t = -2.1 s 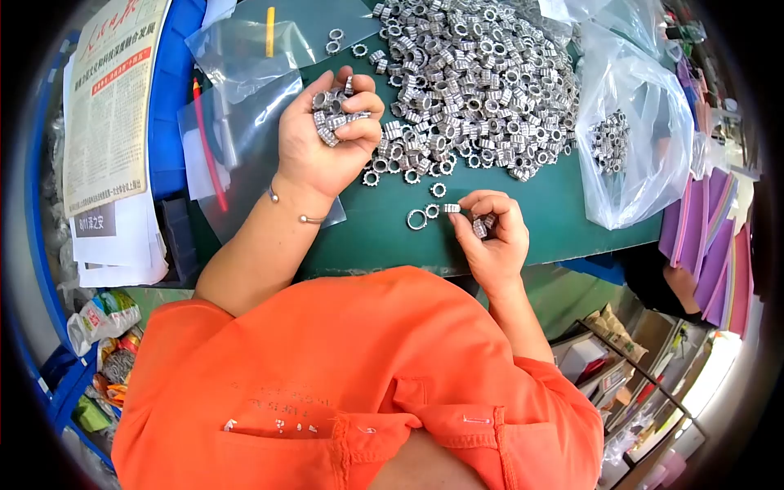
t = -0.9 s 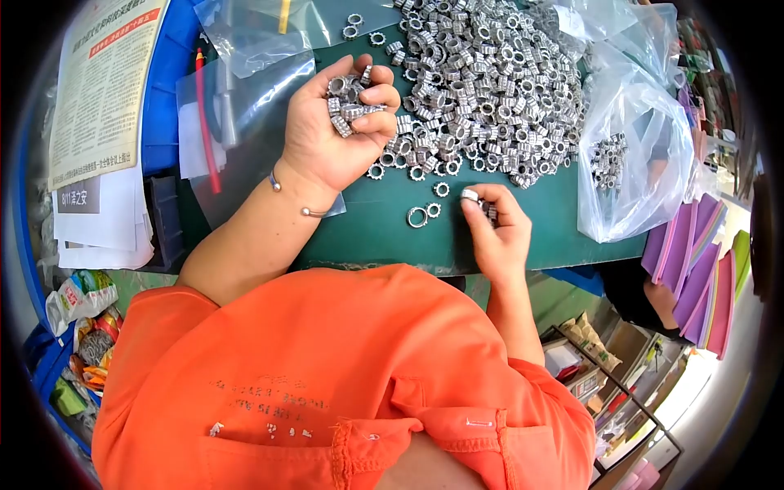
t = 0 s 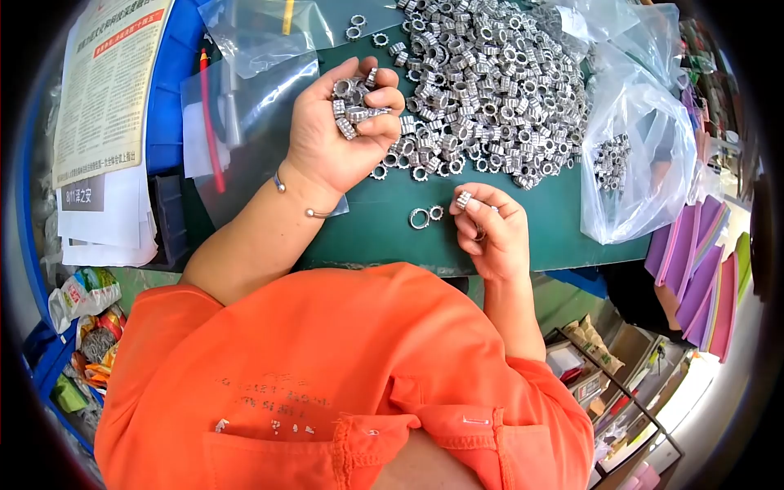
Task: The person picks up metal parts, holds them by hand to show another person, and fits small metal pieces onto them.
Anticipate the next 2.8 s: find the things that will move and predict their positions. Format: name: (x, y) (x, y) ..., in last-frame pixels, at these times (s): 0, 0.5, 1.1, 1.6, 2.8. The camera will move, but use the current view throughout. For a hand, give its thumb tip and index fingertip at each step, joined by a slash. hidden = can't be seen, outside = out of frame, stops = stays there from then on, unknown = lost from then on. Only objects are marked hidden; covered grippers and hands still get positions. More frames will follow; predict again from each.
small bunch of ridged metal rings: (479, 230) (480, 228) (481, 189) (479, 199) hidden
right hand: (466, 202)/(457, 186) (477, 202)/(465, 190) (456, 187)/(467, 171) (496, 166)/(472, 157) (660, 171)/(644, 160)

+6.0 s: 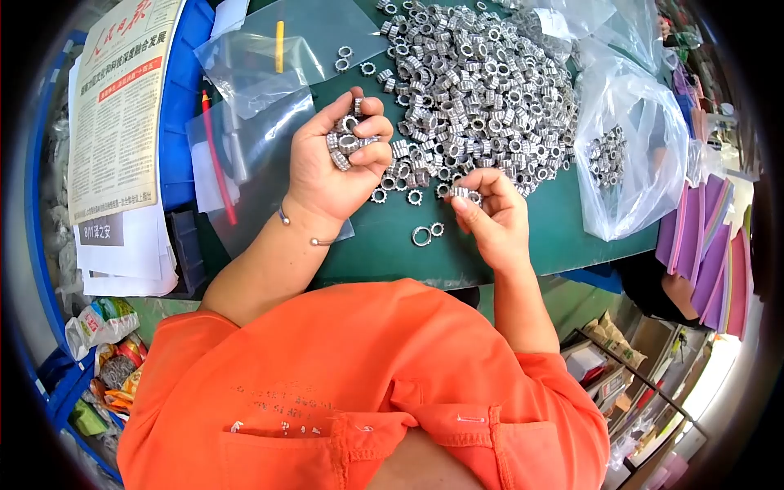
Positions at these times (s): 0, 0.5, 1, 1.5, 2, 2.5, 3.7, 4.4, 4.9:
small bunch of ridged metal rings: (468, 195) (478, 207) (458, 185) (450, 187) hidden hidden (476, 217) (484, 204) (482, 212)
right hand: (456, 197)/(465, 182) (479, 194)/(474, 188) (432, 185)/(441, 174) (455, 195)/(442, 184) (424, 190)/(432, 185) (432, 195)/(428, 180) (474, 193)/(463, 190) (464, 201)/(465, 183) (442, 203)/(451, 197)

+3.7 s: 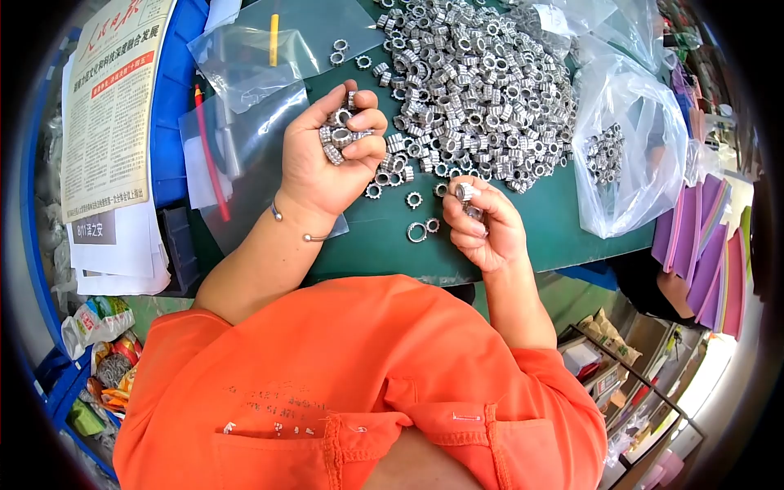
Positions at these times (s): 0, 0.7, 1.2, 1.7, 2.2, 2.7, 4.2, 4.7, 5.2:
small bunch of ridged metal rings: (473, 213) (481, 200) (479, 208) (476, 217) (480, 218) hidden (476, 194) stops
ridged metal ring: (441, 190) (441, 190) (441, 193) (467, 195) (476, 194) hidden hidden hidden hidden
right hand: (471, 189)/(460, 185) (460, 197)/(462, 179) (438, 199)/(447, 193) (481, 186)/(463, 183) (490, 181)/(470, 184) (450, 170)/(446, 167) (447, 184)/(453, 169) (448, 184)/(453, 170) (445, 187)/(456, 178)

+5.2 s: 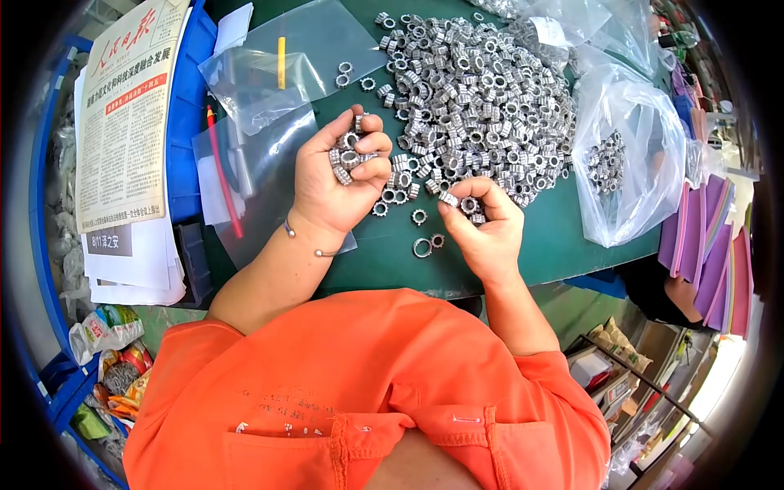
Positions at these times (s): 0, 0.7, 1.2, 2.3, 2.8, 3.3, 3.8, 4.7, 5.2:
handful of ridged metal rings: hidden (342, 149) (318, 148) (322, 155) (322, 155) (323, 155) (322, 154) (327, 154) (330, 154)
small bunch of ridged metal rings: (473, 209) hidden hidden hidden hidden hidden hidden (468, 226) hidden
right hand: (447, 204)/(457, 195) (436, 181)/(429, 169) (419, 195)/(426, 184) (453, 224)/(447, 200) (440, 192)/(446, 183) (471, 200)/(469, 191) (452, 208)/(447, 194) (463, 199)/(454, 201) (417, 198)/(422, 187)

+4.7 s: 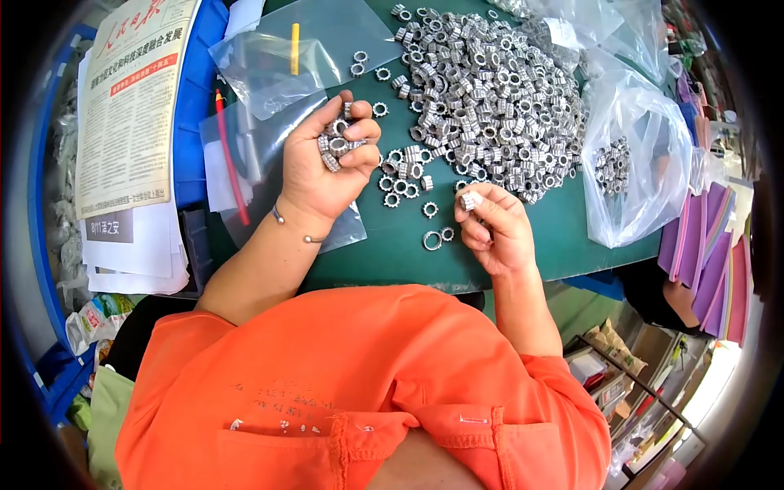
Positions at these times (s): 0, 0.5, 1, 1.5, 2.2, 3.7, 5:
right hand: (476, 193)/(467, 195) (430, 191)/(434, 179) (451, 179)/(448, 166) (441, 198)/(435, 188) (455, 185)/(457, 178) (470, 190)/(466, 177) (628, 149)/(638, 138)

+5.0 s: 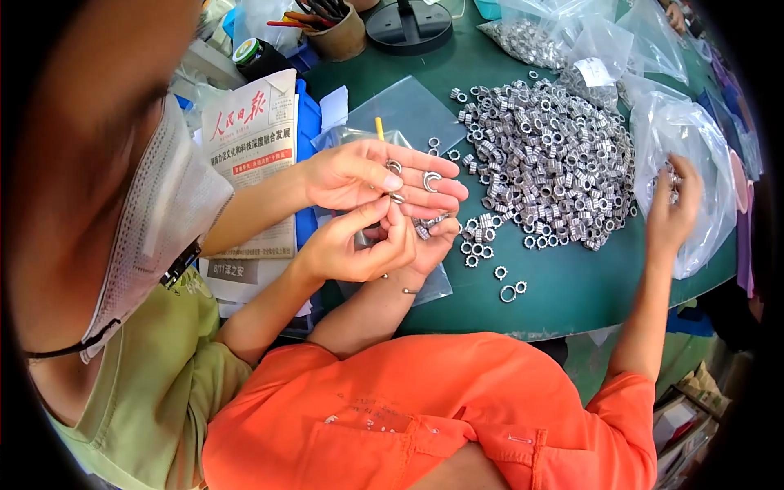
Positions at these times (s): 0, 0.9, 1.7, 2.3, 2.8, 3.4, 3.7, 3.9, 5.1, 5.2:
handful of ridged metal rings: (426, 225) hidden hidden (436, 193) (436, 192) hidden hidden hidden (436, 209) (435, 210)
curved silver metal piece: hidden (428, 225) (446, 235) (454, 235) (455, 238) (481, 213) (469, 213) (475, 213) (482, 224) (479, 230)
left hand: (406, 181)/(420, 188) (397, 230)/(397, 248) (399, 232)/(399, 244) (398, 224)/(395, 237) (394, 227)/(385, 240) (402, 232)/(407, 235) (391, 232)/(397, 240) (392, 231)/(393, 242) (396, 243)/(390, 258) (395, 244)/(390, 260)
right hand: (665, 171)/(670, 157) (439, 238)/(445, 228) (455, 239)/(469, 218) (460, 237)/(475, 210) (457, 235)/(466, 211) (487, 214)/(474, 192) (479, 219)/(470, 198) (483, 219)/(480, 194) (494, 222)/(492, 206) (490, 226)/(491, 207)

